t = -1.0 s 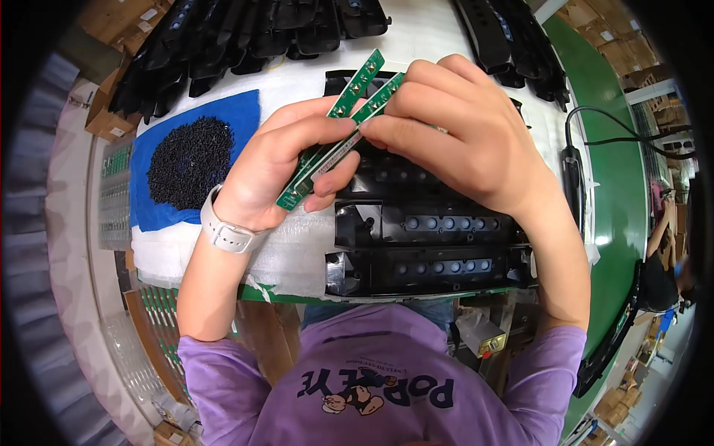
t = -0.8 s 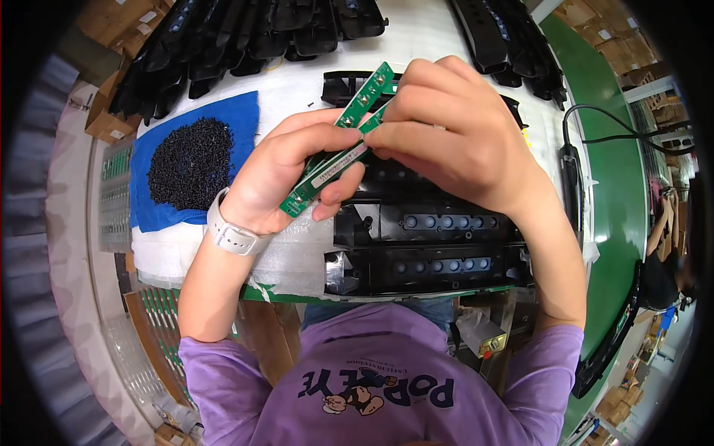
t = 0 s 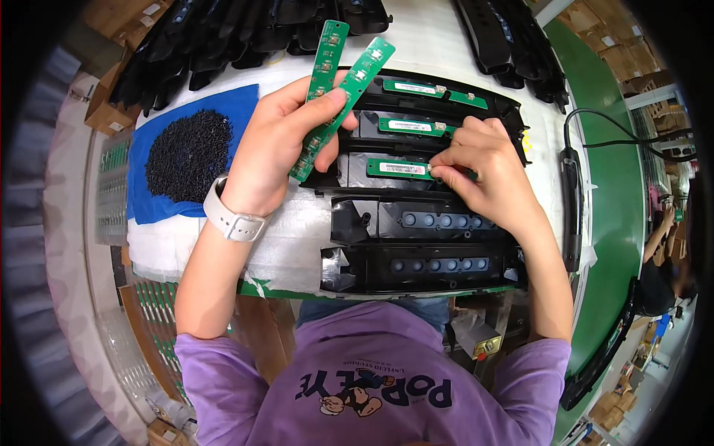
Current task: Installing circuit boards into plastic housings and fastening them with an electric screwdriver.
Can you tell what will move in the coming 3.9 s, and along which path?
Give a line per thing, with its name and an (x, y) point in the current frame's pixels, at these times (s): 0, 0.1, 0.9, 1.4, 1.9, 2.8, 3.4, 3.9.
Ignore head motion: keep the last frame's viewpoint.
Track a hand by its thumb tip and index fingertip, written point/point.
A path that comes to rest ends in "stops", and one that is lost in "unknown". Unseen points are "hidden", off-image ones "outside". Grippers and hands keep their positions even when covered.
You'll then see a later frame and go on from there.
green circuit board strip: (341, 106) (345, 107) (343, 142) (423, 179) (449, 220) hidden (448, 221) (448, 221)
green circuit board strip: (320, 89) (326, 92) (349, 120) (341, 142) (345, 124) (379, 201) (444, 268) (437, 264)
left hand: (337, 89)/(355, 82) (340, 98)/(357, 99) (339, 116)/(378, 127) (344, 96)/(383, 132) (342, 92)/(378, 117) (374, 109)/(430, 156) (298, 59)/(363, 88) (271, 96)/(342, 128)
right hand: (441, 172)/(445, 165) (441, 172)/(445, 166) (387, 163)/(362, 131) (453, 184)/(457, 169) (468, 221)/(470, 214) (408, 212)/(400, 188) (464, 272)/(470, 266) (459, 269)/(465, 263)

